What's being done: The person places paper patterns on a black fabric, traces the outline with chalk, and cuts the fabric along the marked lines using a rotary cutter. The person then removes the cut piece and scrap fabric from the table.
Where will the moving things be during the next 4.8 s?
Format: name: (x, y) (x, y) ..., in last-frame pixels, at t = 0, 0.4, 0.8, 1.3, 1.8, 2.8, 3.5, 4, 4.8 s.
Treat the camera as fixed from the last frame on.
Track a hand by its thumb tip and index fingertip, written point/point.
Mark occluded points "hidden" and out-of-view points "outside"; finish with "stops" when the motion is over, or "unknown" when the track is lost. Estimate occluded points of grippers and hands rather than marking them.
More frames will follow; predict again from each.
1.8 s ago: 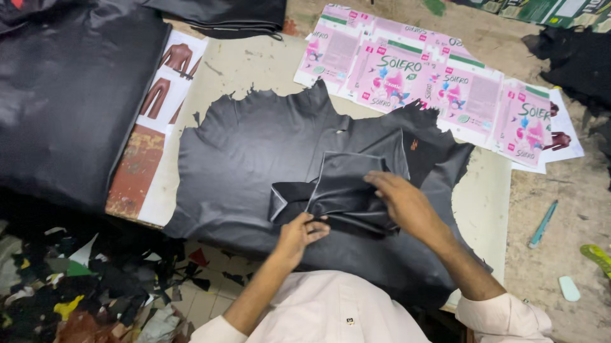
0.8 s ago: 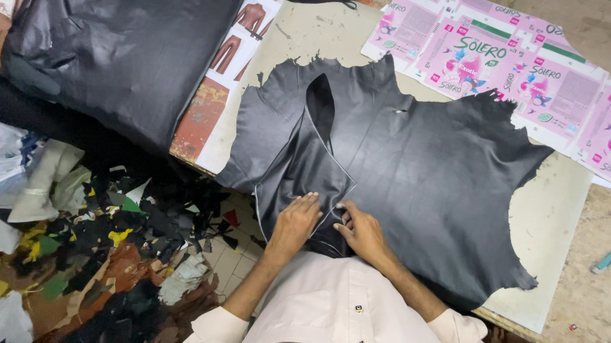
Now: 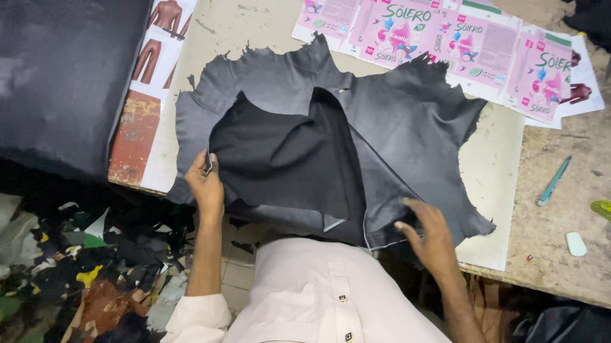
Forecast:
cut black leather pattern panel: (301, 167) (291, 175) (301, 164) (299, 177) (331, 159) (341, 159) (331, 161) (371, 155) (548, 114)
smaller black leather hide: (368, 124) (368, 124) (368, 124) (368, 124) (368, 124) (368, 124) (368, 124) (368, 124) (325, 155)
left hand: (214, 155)/(213, 144) (173, 150)/(170, 142) (180, 143)/(175, 140) (193, 161)/(154, 135) (191, 162)/(163, 142) (210, 163)/(213, 158) (184, 162)/(173, 162) (347, 210)/(349, 183) (278, 223)/(271, 221)
right hand: (397, 226)/(406, 200) (382, 236)/(378, 225) (430, 171)/(427, 168) (372, 221)/(373, 208) (422, 144)/(441, 126) (379, 172)/(399, 144) (378, 170)/(399, 142) (387, 154)/(385, 157) (388, 185)/(388, 155)

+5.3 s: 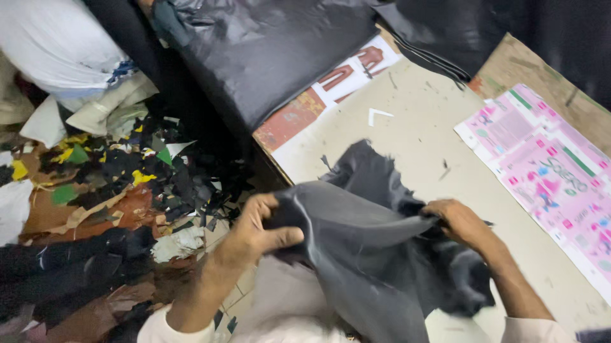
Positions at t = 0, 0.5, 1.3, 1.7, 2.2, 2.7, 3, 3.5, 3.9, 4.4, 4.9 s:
smaller black leather hide: (377, 243) outside (301, 1) stops
larger black leather hide: (277, 52) (277, 52) (243, 2) outside (473, 270) (414, 263) (427, 263) (438, 264) (445, 286) (313, 255) (430, 308)
left hand: (299, 236)/(303, 220) outside (247, 35)/(248, 11) (207, 1)/outside (322, 216)/(338, 206) (269, 203)/(285, 193) (292, 199)/(297, 182) (332, 164)/(333, 161) (328, 191)/(321, 189) (232, 255)/(225, 257) (355, 94)/(348, 100)
right hand: (442, 226)/(424, 202) outside outside outside outside outside outside outside outside outside outside

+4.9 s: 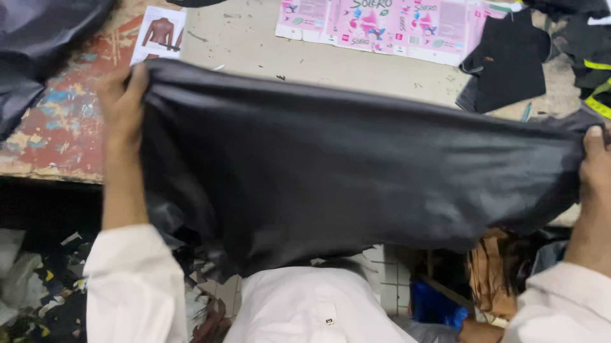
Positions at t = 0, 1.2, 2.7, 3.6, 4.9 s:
cut black leather pattern panel: (506, 62) (506, 62) (506, 62) (506, 62) (607, 118)
larger black leather hide: (353, 171) (324, 97) (323, 134) (358, 113) (518, 148)
left hand: (145, 70)/(150, 81) (204, 63)/(196, 54) (216, 148)/(188, 127) (484, 234)/(489, 208) (597, 158)/(528, 111)
right hand: (583, 133)/(580, 129) (490, 92)/(502, 93) (470, 185)/(469, 190) (495, 181)/(500, 170) outside

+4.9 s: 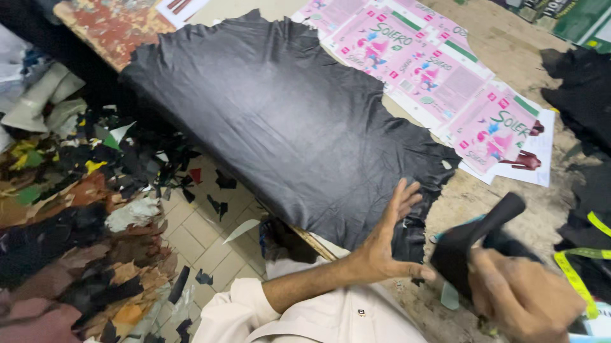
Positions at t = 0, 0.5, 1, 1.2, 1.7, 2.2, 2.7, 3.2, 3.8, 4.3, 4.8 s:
cut black leather pattern panel: (473, 248) (385, 199) (307, 146) (306, 143) (335, 193) (355, 162) (279, 143) (289, 125) (277, 115) (287, 132) (283, 124)
left hand: (419, 274)/(395, 186) (342, 143)/(339, 131) (277, 156)/(263, 134) (335, 243)/(331, 209) (362, 276)/(386, 254) (280, 76)/(284, 85) (208, 53)/(205, 51) (220, 44)/(213, 40) (224, 60)/(219, 39) (219, 100)/(209, 70) (243, 69)/(236, 40)
right hand: (486, 260)/(484, 246) (448, 211)/(492, 186) (360, 251)/(366, 231) (353, 234)/(365, 225) (362, 238)/(359, 229) (436, 236)/(471, 217) (311, 187)/(338, 174) (331, 171)/(359, 157) (340, 181)/(364, 173) (352, 228)/(370, 223) (332, 231)/(342, 217)

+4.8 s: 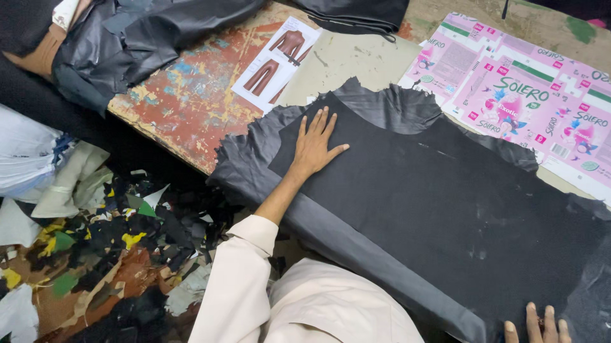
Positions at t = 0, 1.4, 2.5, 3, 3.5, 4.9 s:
cut black leather pattern panel: (425, 214) (423, 212) (404, 199) (404, 201) (395, 197) (395, 197)
left hand: (346, 146)/(332, 115) (299, 88)/(305, 79) (347, 151)/(332, 117) (348, 151)/(331, 118) (453, 207)/(471, 194) (527, 258)/(544, 221)
right hand: (506, 332)/(514, 314) (499, 308)/(505, 298) (511, 337)/(536, 320) (510, 335)/(533, 318) outside outside

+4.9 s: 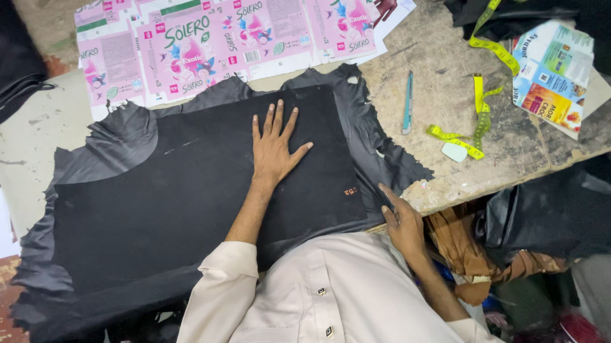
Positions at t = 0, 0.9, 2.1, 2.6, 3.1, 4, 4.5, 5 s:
left hand: (312, 144)/(296, 109) (336, 149)/(314, 111) (334, 147)/(321, 114) (346, 154)/(330, 115) (361, 171)/(340, 126) (356, 161)/(337, 124) (364, 165)/(339, 122) (259, 174)/(236, 148)
right hand: (382, 208)/(381, 183) (324, 73)/(332, 63) (365, 130)/(348, 121) (391, 220)/(378, 207) (387, 216)/(378, 207) (394, 190)/(389, 183) (401, 201)/(393, 192) (309, 184)/(312, 150)

